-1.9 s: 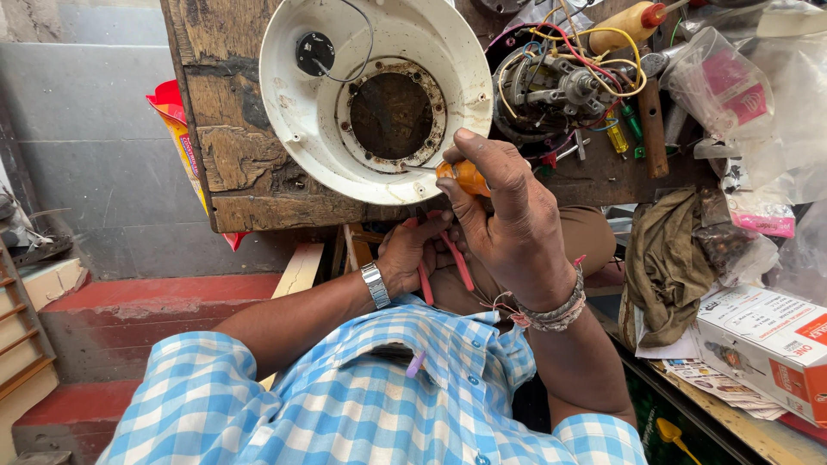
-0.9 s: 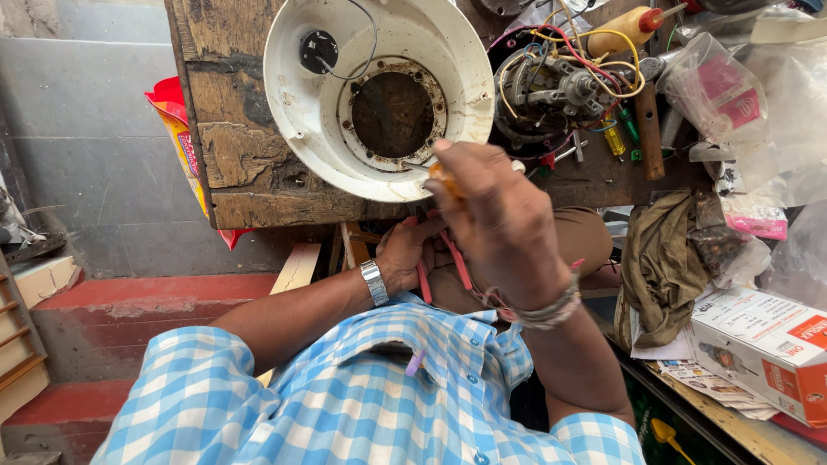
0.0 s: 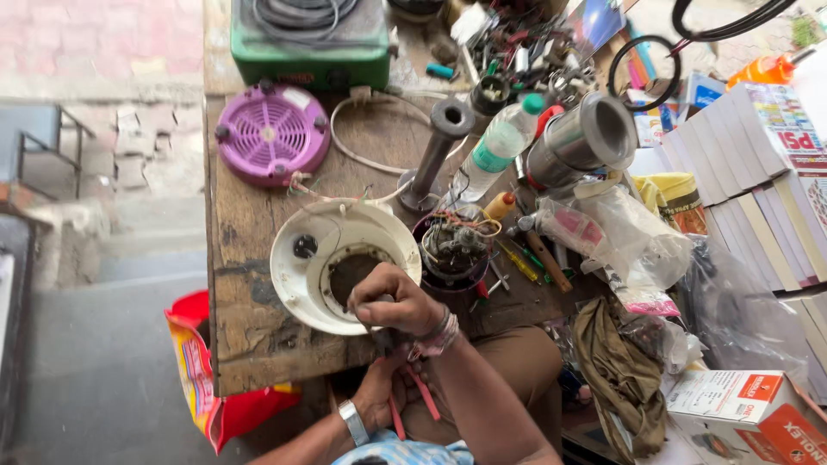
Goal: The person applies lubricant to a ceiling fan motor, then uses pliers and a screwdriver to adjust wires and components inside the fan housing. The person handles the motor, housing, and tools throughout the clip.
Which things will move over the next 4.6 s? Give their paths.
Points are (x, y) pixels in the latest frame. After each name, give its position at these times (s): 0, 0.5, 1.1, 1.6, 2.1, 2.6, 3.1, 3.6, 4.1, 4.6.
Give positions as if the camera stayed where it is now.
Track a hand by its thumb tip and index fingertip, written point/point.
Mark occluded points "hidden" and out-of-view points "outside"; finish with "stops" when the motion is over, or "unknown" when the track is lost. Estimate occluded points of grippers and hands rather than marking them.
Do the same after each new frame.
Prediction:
orange-handled screwdriver: hidden hidden hidden (389, 304) hidden hidden hidden (411, 295) hidden hidden
pink-handled pliers: (406, 390) (405, 390) (393, 401) (404, 383) (393, 401) (398, 409) (397, 408) (403, 396) (409, 383) (409, 381)
right hand: (362, 310)/(371, 323) (370, 274)/(353, 281) (354, 281)/(350, 273) (380, 256)/(373, 268) (377, 266)/(372, 273) (386, 279)/(377, 284) (391, 280)/(383, 276) (385, 284)/(380, 272) (385, 298)/(417, 287) (382, 301)/(395, 295)

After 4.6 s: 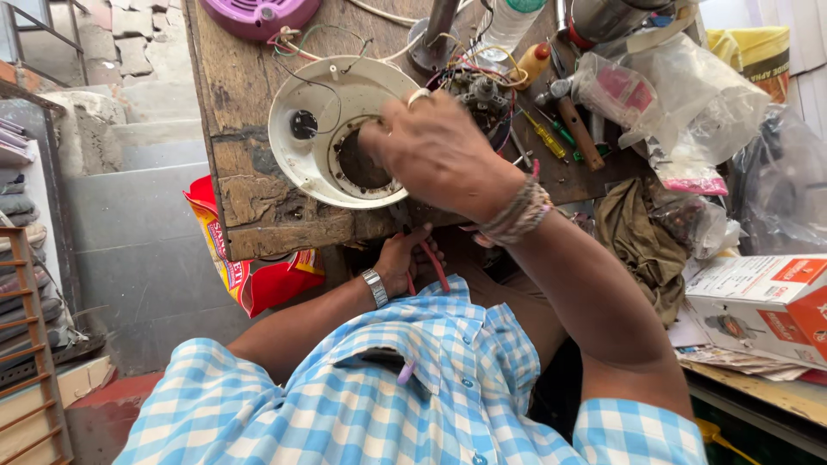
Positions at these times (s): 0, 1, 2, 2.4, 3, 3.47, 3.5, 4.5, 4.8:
white plastic motor housing: (349, 132) (349, 132) (349, 132) (349, 132) (360, 124) (358, 120) (358, 119) (364, 167) (398, 176)
orange-handled screwdriver: hidden (593, 197) (535, 135) stops
pink-handled pliers: (420, 253) (421, 253) (453, 253) (487, 229) (456, 244) (425, 204) (424, 201) (432, 235) (459, 231)
left hand: (429, 224)/(429, 240) (429, 231)/(434, 234) (464, 244)/(471, 237) (497, 273)/(496, 249) (356, 139)/(330, 140) (354, 102)/(346, 105) (354, 102)/(345, 105) (428, 215)/(414, 214) (482, 304)/(480, 292)
right hand: (385, 154)/(400, 151) (615, 213)/(620, 204) (495, 124)/(510, 102) (477, 263)/(492, 225) (450, 263)/(447, 250) (422, 232)/(415, 204) (421, 228)/(414, 201) (447, 239)/(432, 251) (487, 216)/(454, 216)

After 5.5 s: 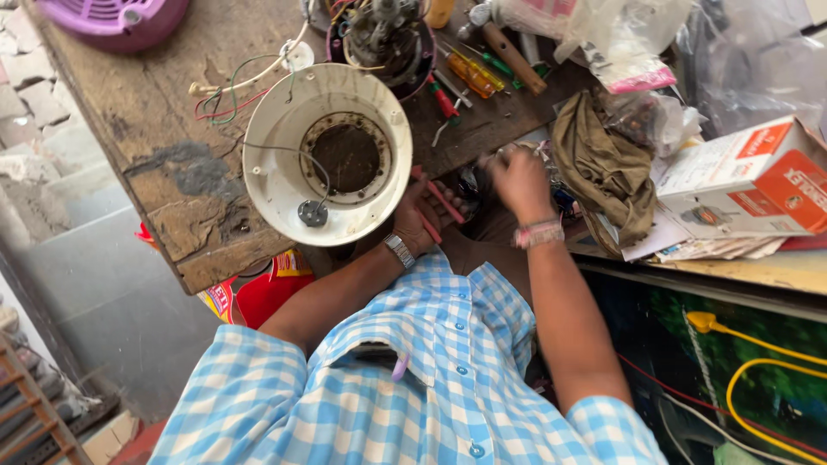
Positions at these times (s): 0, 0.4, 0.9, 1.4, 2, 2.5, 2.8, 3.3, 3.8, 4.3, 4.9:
orange-handled screwdriver: (464, 71) (464, 71) (532, 57) (404, 110) (406, 103) (375, 95) (384, 125) hidden hidden hidden hidden
right hand: (479, 148)/(498, 158) (470, 92)/(472, 62) (559, 54)/(580, 10) (395, 115)/(408, 77) (394, 106)/(406, 67) (383, 131)/(380, 119) (380, 102)/(379, 89) (369, 104)/(360, 90) (353, 120)/(314, 96) (379, 121)/(352, 96) (357, 99)/(319, 86)

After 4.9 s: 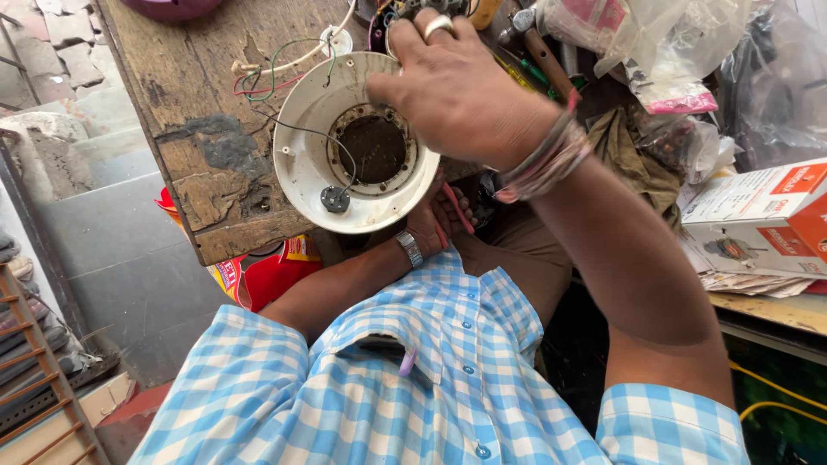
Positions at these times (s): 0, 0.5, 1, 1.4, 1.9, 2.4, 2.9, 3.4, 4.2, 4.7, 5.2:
white plastic motor housing: (358, 142) (358, 142) (358, 142) (358, 142) (358, 142) (358, 142) (358, 142) (358, 142) (358, 142) (358, 142) (322, 105)
orange-handled screwdriver: hidden (415, 107) (601, 159) (502, 100) (521, 112) stops
pink-handled pliers: (450, 212) (448, 212) (445, 211) (446, 210) (438, 229) (440, 232) (450, 211) (474, 188) (516, 147) (486, 207) (417, 224)
left hand: (438, 164)/(461, 187) (440, 165)/(460, 188) (438, 172)/(457, 194) (440, 166)/(461, 188) (437, 169)/(458, 176) (441, 169)/(464, 180) (439, 170)/(461, 191) (453, 198)/(469, 210) (519, 165)/(543, 145) (490, 229)/(504, 228) (430, 253)/(448, 212)
right hand: (396, 93)/(362, 76) (421, 93)/(396, 81) (614, 176)/(627, 170) (498, 123)/(505, 111) (389, 138)/(390, 140) (385, 135)/(389, 139) (531, 86)/(546, 58) (413, 183)/(394, 172) (522, 207)/(557, 180) (422, 195)/(404, 154) (400, 129)/(386, 115)

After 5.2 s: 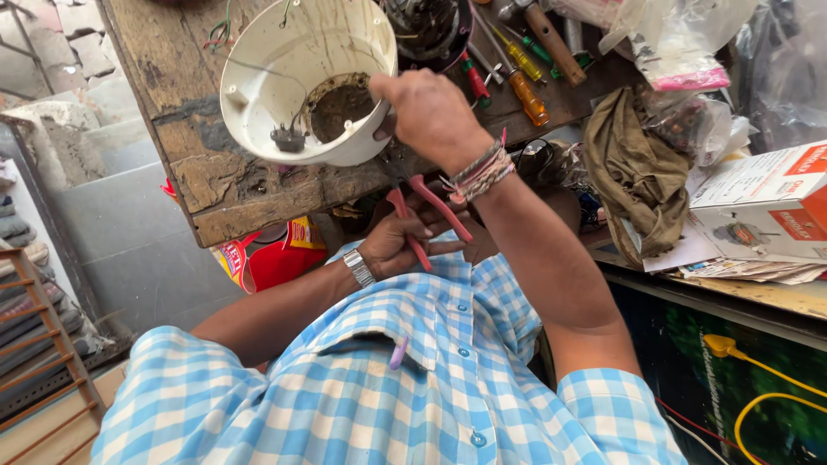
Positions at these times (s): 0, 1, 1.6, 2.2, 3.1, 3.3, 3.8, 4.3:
white plastic motor housing: (310, 80) (302, 66) (303, 68) (304, 71) (302, 71) (310, 80) (341, 106) (341, 106)
pink-handled pliers: (413, 207) (396, 202) (401, 201) (399, 207) (395, 198) (403, 207) (428, 199) (430, 204)
left hand: (426, 236)/(446, 194) (411, 230)/(419, 181) (419, 224)/(423, 190) (414, 236)/(426, 186) (411, 224)/(422, 189) (419, 201)/(422, 196) (445, 190)/(443, 187) (443, 190)/(443, 187)
right hand: (395, 108)/(380, 94) (371, 88)/(360, 45) (388, 83)/(366, 55) (388, 82)/(370, 60) (388, 84)/(371, 61) (403, 100)/(384, 82) (515, 102)/(537, 66) (533, 103)/(545, 80)

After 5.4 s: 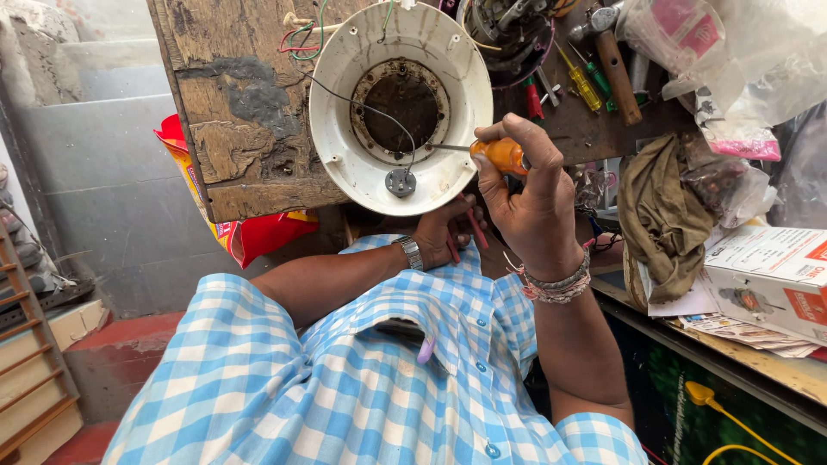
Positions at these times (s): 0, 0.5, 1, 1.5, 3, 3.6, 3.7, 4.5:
orange-handled screwdriver: (488, 152) (477, 144) (459, 134) (466, 121) (478, 165) (475, 153) (475, 151) (472, 139)
pink-handled pliers: (463, 230) (464, 230) (455, 245) (452, 248) (456, 209) stops
right hand: (477, 158)/(511, 119) (462, 149)/(492, 109) (478, 116)/(461, 111) (465, 85)/(458, 64) (470, 142)/(442, 125) (458, 123)/(477, 105) (458, 129)/(443, 109) (469, 141)/(452, 94)

